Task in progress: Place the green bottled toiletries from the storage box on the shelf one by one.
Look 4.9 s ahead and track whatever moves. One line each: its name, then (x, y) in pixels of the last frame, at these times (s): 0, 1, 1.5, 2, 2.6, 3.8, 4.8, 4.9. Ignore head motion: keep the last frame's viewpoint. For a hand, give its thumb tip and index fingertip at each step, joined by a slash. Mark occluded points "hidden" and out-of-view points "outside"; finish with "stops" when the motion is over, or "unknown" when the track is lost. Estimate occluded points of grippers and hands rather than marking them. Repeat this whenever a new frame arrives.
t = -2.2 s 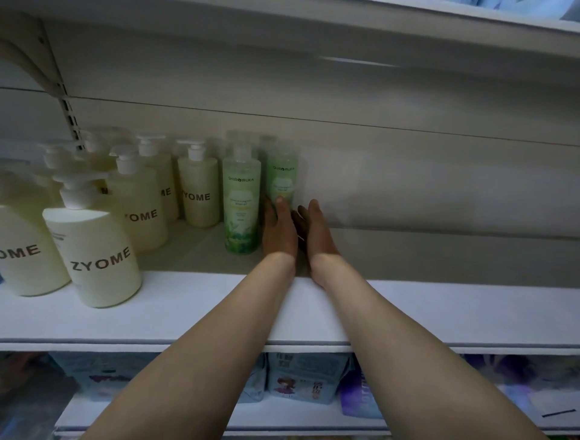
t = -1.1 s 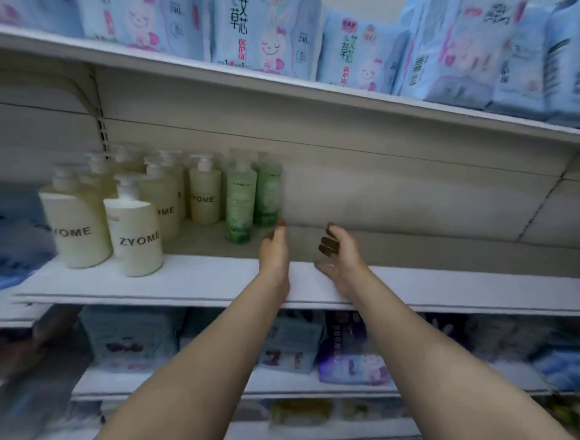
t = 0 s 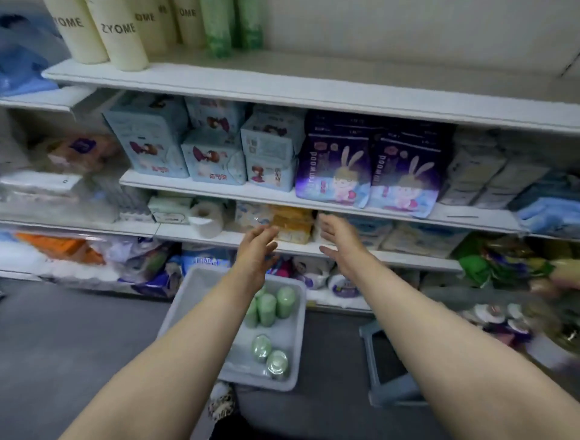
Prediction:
green toiletry bottle: (277, 364) (277, 364) (277, 364) (281, 366) (278, 348) (272, 102) (240, 26) (240, 22)
left hand: (278, 229)/(273, 227) (280, 358)/(279, 341) (284, 372)/(282, 346) (284, 377)/(287, 352) (286, 355)/(288, 336) (267, 109)/(265, 91) (238, 36)/(232, 22) (239, 31)/(232, 26)
right hand: (318, 217)/(317, 219) (295, 342)/(296, 347) (294, 338)/(290, 344) (294, 342)/(289, 347) (296, 339)/(289, 348) (281, 113)/(277, 100) (259, 20)/(241, 26) (258, 20)/(246, 31)

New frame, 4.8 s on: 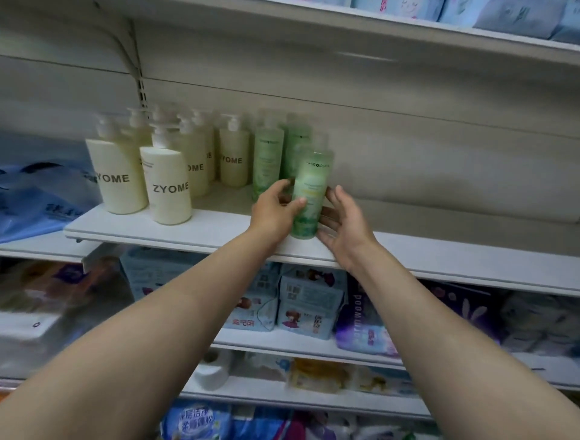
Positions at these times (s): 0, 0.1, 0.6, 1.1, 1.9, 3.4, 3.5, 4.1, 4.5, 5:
green toiletry bottle: (310, 191) (309, 186) (305, 172) (300, 166) stops
left hand: (305, 198)/(294, 181) (304, 193)/(292, 183) (295, 189)/(289, 183) (297, 184)/(285, 177) (325, 245)/(311, 243) outside outside outside outside outside
right hand: (332, 188)/(312, 192) (328, 186)/(313, 194) (325, 182)/(306, 186) (323, 180)/(313, 186) (367, 236)/(360, 237) outside outside outside outside outside

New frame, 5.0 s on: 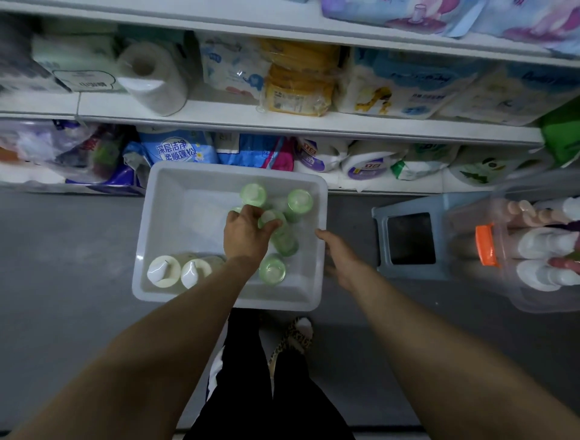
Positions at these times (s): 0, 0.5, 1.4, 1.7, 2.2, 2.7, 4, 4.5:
green toiletry bottle: (277, 231) (296, 211) hidden hidden hidden hidden hidden hidden
left hand: (277, 220)/(260, 215) (283, 163)/(261, 167) unknown
right hand: (316, 233)/(308, 238) (325, 203)/(318, 204) unknown

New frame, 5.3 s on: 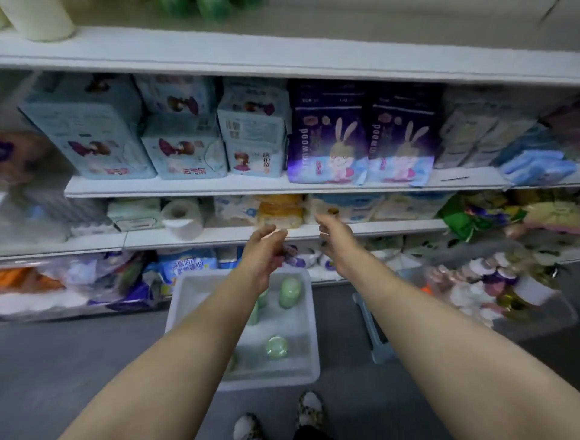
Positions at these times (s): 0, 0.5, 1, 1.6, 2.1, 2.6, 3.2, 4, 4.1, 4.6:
green toiletry bottle: (289, 292) (289, 292) (291, 288) (294, 299) (283, 265) (283, 176) (260, 21) outside outside outside
left hand: (286, 233)/(279, 228) (297, 286)/(283, 278) (298, 292)/(293, 282) (296, 283)/(288, 278) (277, 223)/(275, 226) (275, 174)/(281, 166) (261, 60)/(249, 16) outside outside outside
right hand: (312, 215)/(310, 219) (310, 283)/(307, 289) (309, 293)/(304, 301) (309, 290)/(306, 299) (303, 257)/(289, 261) (320, 169)/(293, 170) (309, 16)/(278, 17) outside outside outside

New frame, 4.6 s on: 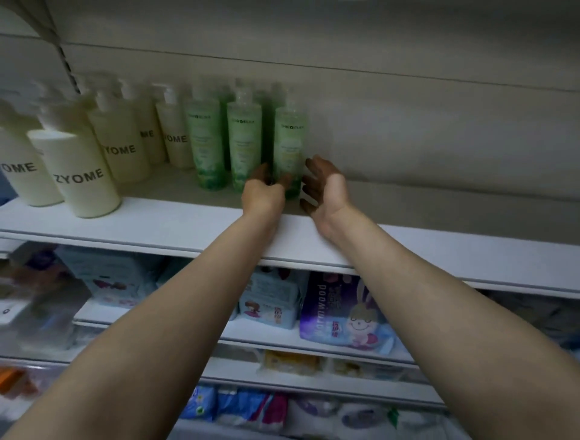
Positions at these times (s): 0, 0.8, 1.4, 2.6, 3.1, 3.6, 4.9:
cream ZYOME pump bottle: outside outside outside outside outside outside (92, 240)
left hand: (286, 177)/(274, 165) (177, 297)/(183, 293) outside outside outside outside (94, 258)/(81, 226)
right hand: (311, 161)/(300, 163) (225, 314)/(223, 310) outside outside outside outside (119, 248)/(123, 215)

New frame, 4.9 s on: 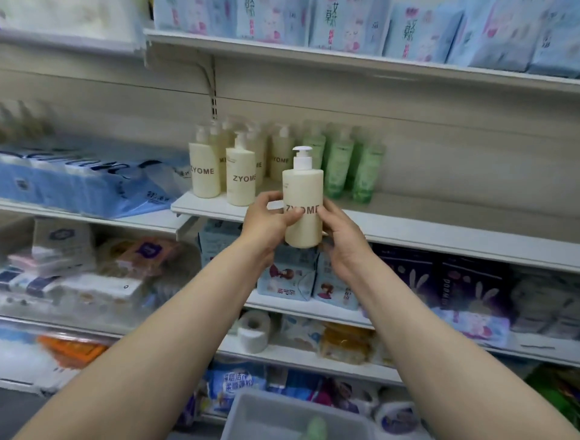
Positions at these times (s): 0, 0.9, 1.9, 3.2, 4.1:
cream ZYOME pump bottle: (303, 201) (289, 169) (277, 157) (279, 181) hidden
left hand: (304, 210)/(288, 197) (289, 181)/(276, 170) (278, 169)/(276, 175) (265, 326)/(261, 325) outside
right hand: (317, 206)/(312, 191) (313, 178)/(299, 184) (299, 172)/(295, 176) (305, 325)/(303, 324) outside

